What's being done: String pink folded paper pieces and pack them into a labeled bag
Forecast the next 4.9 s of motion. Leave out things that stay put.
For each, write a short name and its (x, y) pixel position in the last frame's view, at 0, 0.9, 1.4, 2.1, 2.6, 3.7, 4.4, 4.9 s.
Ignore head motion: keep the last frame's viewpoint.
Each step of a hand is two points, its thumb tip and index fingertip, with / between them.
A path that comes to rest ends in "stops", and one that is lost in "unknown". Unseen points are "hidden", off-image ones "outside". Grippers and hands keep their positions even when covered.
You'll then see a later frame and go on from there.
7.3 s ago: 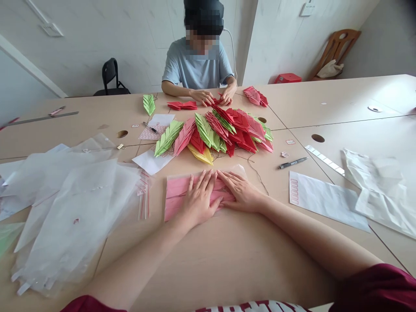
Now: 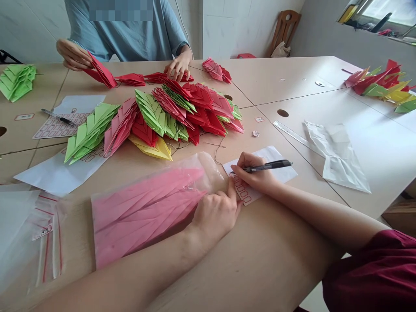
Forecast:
black pen: (263, 167) (262, 169) (265, 168) (267, 167) (264, 168) (266, 167) (270, 174) (263, 170)

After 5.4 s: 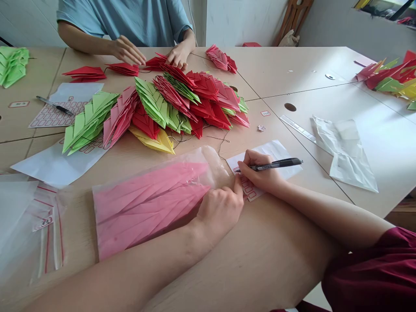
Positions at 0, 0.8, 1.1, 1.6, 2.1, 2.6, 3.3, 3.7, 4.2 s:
black pen: (270, 166) (269, 166) (270, 164) (271, 164) (270, 164) (272, 163) (272, 163) (271, 163) (275, 158)

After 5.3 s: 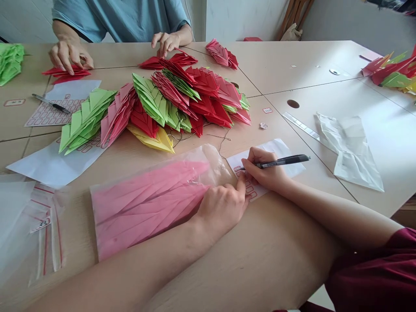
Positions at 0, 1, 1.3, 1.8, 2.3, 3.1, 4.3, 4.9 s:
black pen: (276, 163) (279, 162) (277, 162) (278, 161) (279, 161) (278, 161) (302, 152) (277, 129)
left hand: (245, 198)/(241, 174) (243, 197)/(241, 173) (244, 196)/(241, 174) (244, 196)/(241, 173) (244, 197)/(241, 174) (244, 197)/(241, 174) (245, 196)/(242, 173) (245, 200)/(248, 184)
right hand: (243, 162)/(254, 168) (245, 162)/(255, 168) (244, 162)/(254, 167) (245, 161)/(256, 167) (246, 160)/(257, 166) (246, 162)/(257, 167) (262, 141)/(269, 149) (288, 128)/(285, 124)

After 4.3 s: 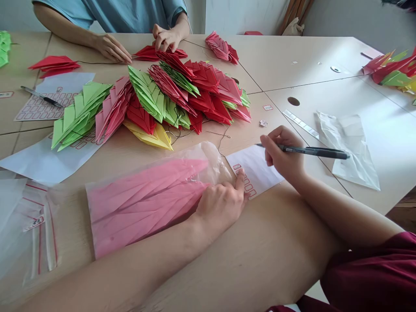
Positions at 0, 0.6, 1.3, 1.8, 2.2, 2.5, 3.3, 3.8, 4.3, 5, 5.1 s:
white sheet of red-bordered labels: (263, 167) (266, 165) (267, 165) (269, 167) (275, 174) (283, 179) (260, 172) (256, 168) (258, 170) (259, 162) (259, 162)
black pen: (303, 150) (276, 127) (264, 130) (269, 130) stops
small red-bordered label sticker: (237, 167) (237, 167) (237, 167) (239, 166) (245, 165) (250, 166) (237, 166) (237, 169) (236, 168) (231, 163) (230, 163)
left hand: (244, 194)/(241, 171) (244, 199)/(246, 182) (245, 200)/(247, 182) (244, 198)/(244, 185) (245, 199)/(248, 183) (244, 198)/(248, 183) (251, 177)/(247, 170) (249, 175)/(246, 167) (242, 173)/(246, 169) (238, 160)/(243, 169) (238, 160)/(243, 170)
right hand: (262, 139)/(269, 147) (288, 126)/(284, 122) (277, 132)/(272, 129) (252, 169)/(248, 152) (262, 149)/(260, 154) (265, 153)/(270, 156) (259, 162)/(252, 150) (249, 171)/(241, 162) (247, 172)/(239, 166) stops

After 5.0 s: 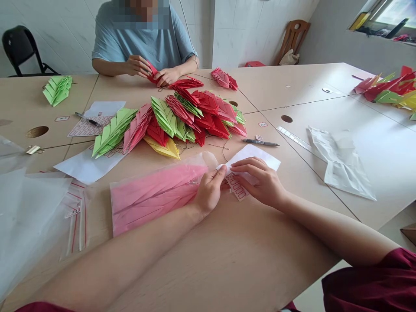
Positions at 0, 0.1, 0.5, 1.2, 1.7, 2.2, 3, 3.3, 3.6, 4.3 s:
white sheet of red-bordered labels: (251, 169) (251, 169) (249, 168) (252, 171) (260, 192) (279, 177) stops
left hand: (231, 166)/(237, 174) (231, 166)/(237, 175) (230, 165)/(234, 178) (229, 167)/(237, 178) (236, 173)/(241, 186) (268, 232)/(279, 222) (169, 207)/(161, 179) (171, 208)/(162, 180) (173, 210)/(165, 181) (176, 209)/(173, 182)
right hand: (240, 177)/(231, 171) (240, 177)/(231, 172) (239, 177)/(231, 173) (246, 191)/(238, 187) (252, 169)/(246, 139) (273, 147)/(271, 126) (215, 171)/(210, 153) (211, 169)/(207, 156) (209, 172)/(206, 155) (166, 227)/(154, 183)

